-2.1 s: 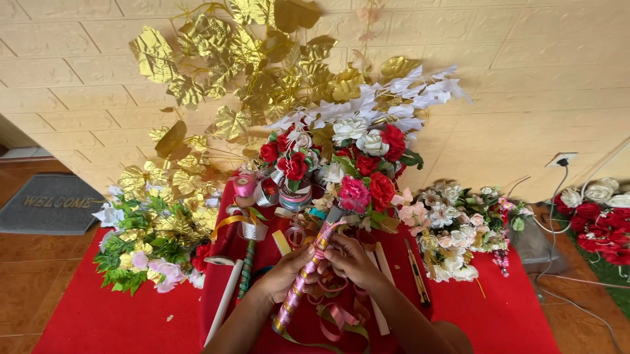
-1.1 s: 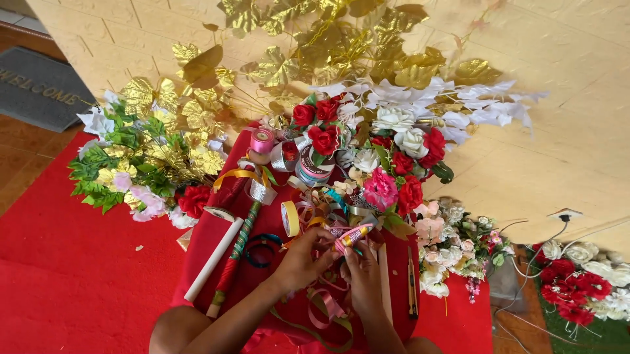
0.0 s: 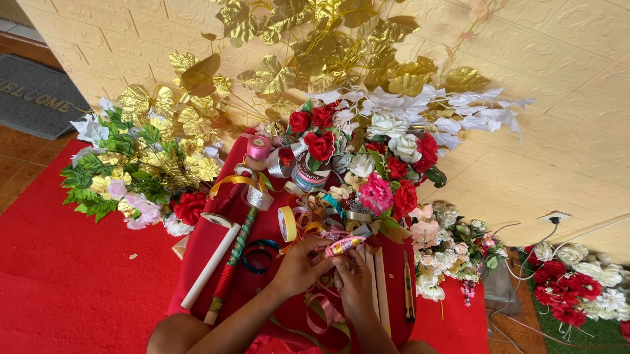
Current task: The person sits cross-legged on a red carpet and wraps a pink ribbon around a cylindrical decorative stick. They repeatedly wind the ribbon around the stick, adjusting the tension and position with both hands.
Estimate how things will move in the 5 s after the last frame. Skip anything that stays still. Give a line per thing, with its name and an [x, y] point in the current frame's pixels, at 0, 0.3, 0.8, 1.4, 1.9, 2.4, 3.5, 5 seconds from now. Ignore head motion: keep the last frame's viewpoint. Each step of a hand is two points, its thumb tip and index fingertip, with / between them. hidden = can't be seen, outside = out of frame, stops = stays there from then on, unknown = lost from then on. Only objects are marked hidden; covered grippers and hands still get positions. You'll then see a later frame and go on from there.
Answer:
pink and gold decorative stick: [327, 253] [323, 250] [305, 261] [305, 262] [306, 262] [303, 256] [321, 279] [280, 254]
narrow pink ribbon: [337, 247] [333, 245] [329, 255] [328, 258] [329, 257] [331, 247] [335, 282] [315, 250]
left hand: [336, 261]/[332, 240] [333, 258]/[336, 241] [332, 265]/[332, 245] [332, 265]/[330, 252] [332, 268]/[330, 253] [325, 260]/[320, 249] [322, 289]/[328, 275] [307, 249]/[304, 231]
right hand: [336, 258]/[336, 249] [337, 259]/[331, 260] [346, 260]/[348, 248] [352, 258]/[350, 251] [355, 257]/[354, 249] [329, 270]/[339, 249] [335, 278]/[334, 271] [328, 269]/[320, 261]

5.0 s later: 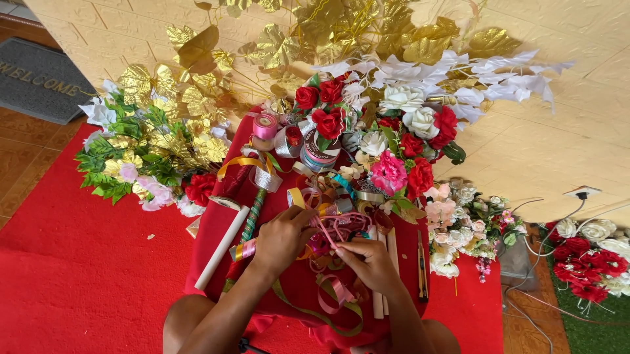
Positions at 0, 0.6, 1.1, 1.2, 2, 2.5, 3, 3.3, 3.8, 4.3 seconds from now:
pink and gold decorative stick: [290, 236] [309, 224] [310, 226] [310, 227] [326, 275] [299, 256] [307, 235] [317, 237] [328, 269] [306, 270]
narrow pink ribbon: [326, 232] [331, 225] [332, 228] [332, 228] [343, 278] [325, 255] [328, 227] [335, 229] [340, 273] [333, 276]
left hand: [318, 231]/[314, 212] [323, 225]/[318, 209] [325, 229]/[325, 213] [325, 229]/[325, 213] [331, 292]/[339, 266] [323, 263]/[315, 251] [327, 238]/[321, 218] [333, 242]/[333, 226] [330, 286]/[338, 263] [329, 288]/[331, 269]
right hand: [339, 251]/[330, 243] [353, 249]/[339, 244] [348, 259]/[337, 256] [348, 261]/[337, 258] [350, 253]/[348, 254] [334, 260]/[330, 250] [339, 249]/[333, 236] [345, 248]/[336, 242] [346, 256]/[345, 260] [336, 257]/[335, 261]

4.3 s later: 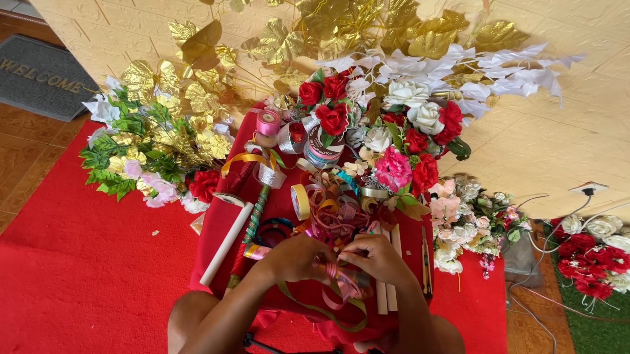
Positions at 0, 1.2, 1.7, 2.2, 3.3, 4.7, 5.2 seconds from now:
pink and gold decorative stick: [310, 265] [301, 226] [312, 227] [325, 239] [297, 241] [319, 270] [301, 229]
narrow pink ribbon: [337, 271] [332, 219] [332, 217] [338, 227] [328, 235] [342, 278] [331, 223]
left hand: [333, 284]/[335, 265] [325, 228]/[325, 210] [334, 225]/[327, 203] [335, 236]/[338, 216] [321, 245]/[326, 227] [333, 286]/[340, 264] [323, 233]/[325, 215]
right hand: [340, 253]/[339, 257] [344, 231]/[331, 231] [343, 234]/[339, 227] [353, 236]/[351, 230] [339, 244]/[334, 240] [348, 252]/[352, 255] [343, 239]/[335, 232]

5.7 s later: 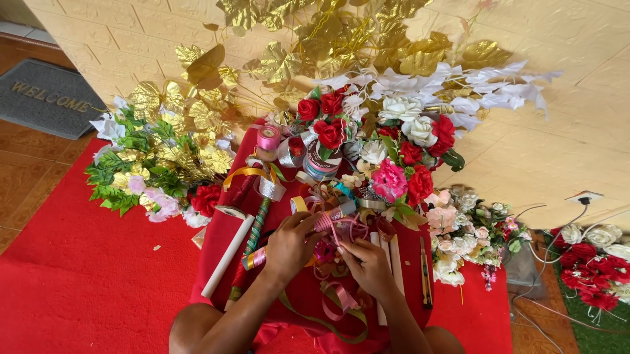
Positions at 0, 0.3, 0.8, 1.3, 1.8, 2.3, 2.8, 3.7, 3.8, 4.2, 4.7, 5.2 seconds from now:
pink and gold decorative stick: [300, 234] [312, 236] [332, 265] [309, 262] [317, 239] [327, 256] [329, 282] [309, 245] [309, 245] [321, 247] [332, 284] [327, 274]
narrow pink ribbon: [330, 223] [333, 227] [344, 267] [335, 263] [336, 231] [344, 237] [342, 286] [333, 233] [333, 232] [338, 237] [335, 249] [334, 246]
left hand: [322, 234]/[319, 214] [331, 240]/[328, 216] [334, 277]/[346, 258] [330, 270]/[334, 260] [334, 243]/[330, 222] [338, 240]/[340, 230] [328, 291]/[339, 278] [329, 243]/[328, 226] [331, 242]/[329, 224] [335, 244]/[335, 230] [347, 269]/[348, 250] [344, 267]/[347, 246]
right hand: [341, 253]/[337, 239] [347, 251]/[341, 239] [353, 269]/[353, 262] [343, 261]/[342, 259] [351, 245]/[347, 233] [359, 243]/[355, 236] [354, 268]/[355, 265] [346, 240]/[342, 235] [348, 239]/[343, 234] [349, 241]/[346, 235] [342, 249]/[338, 244] [343, 254]/[342, 247]

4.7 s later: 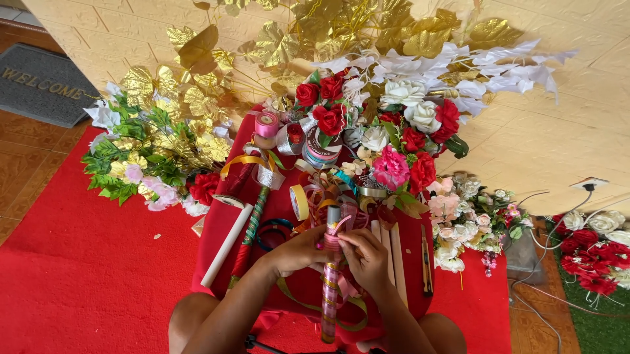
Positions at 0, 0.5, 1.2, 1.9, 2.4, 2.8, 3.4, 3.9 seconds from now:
pink and gold decorative stick: [331, 273] [325, 264] [326, 264] [323, 270] [316, 288] [323, 347] outside outside
narrow pink ribbon: [334, 238] [333, 235] [334, 241] [336, 245] [332, 263] [342, 315] outside outside
left hand: [346, 259]/[347, 239] [343, 256]/[346, 235] [354, 256]/[346, 250] [349, 257]/[347, 249] [340, 276]/[338, 275] [345, 336]/[354, 325] outside outside
right hand: [341, 238]/[336, 234] [342, 244]/[340, 236] [351, 232]/[362, 259] [357, 231]/[366, 259] [359, 266]/[357, 273] [376, 289]/[376, 288] [343, 305]/[341, 302] [312, 329]/[313, 322]

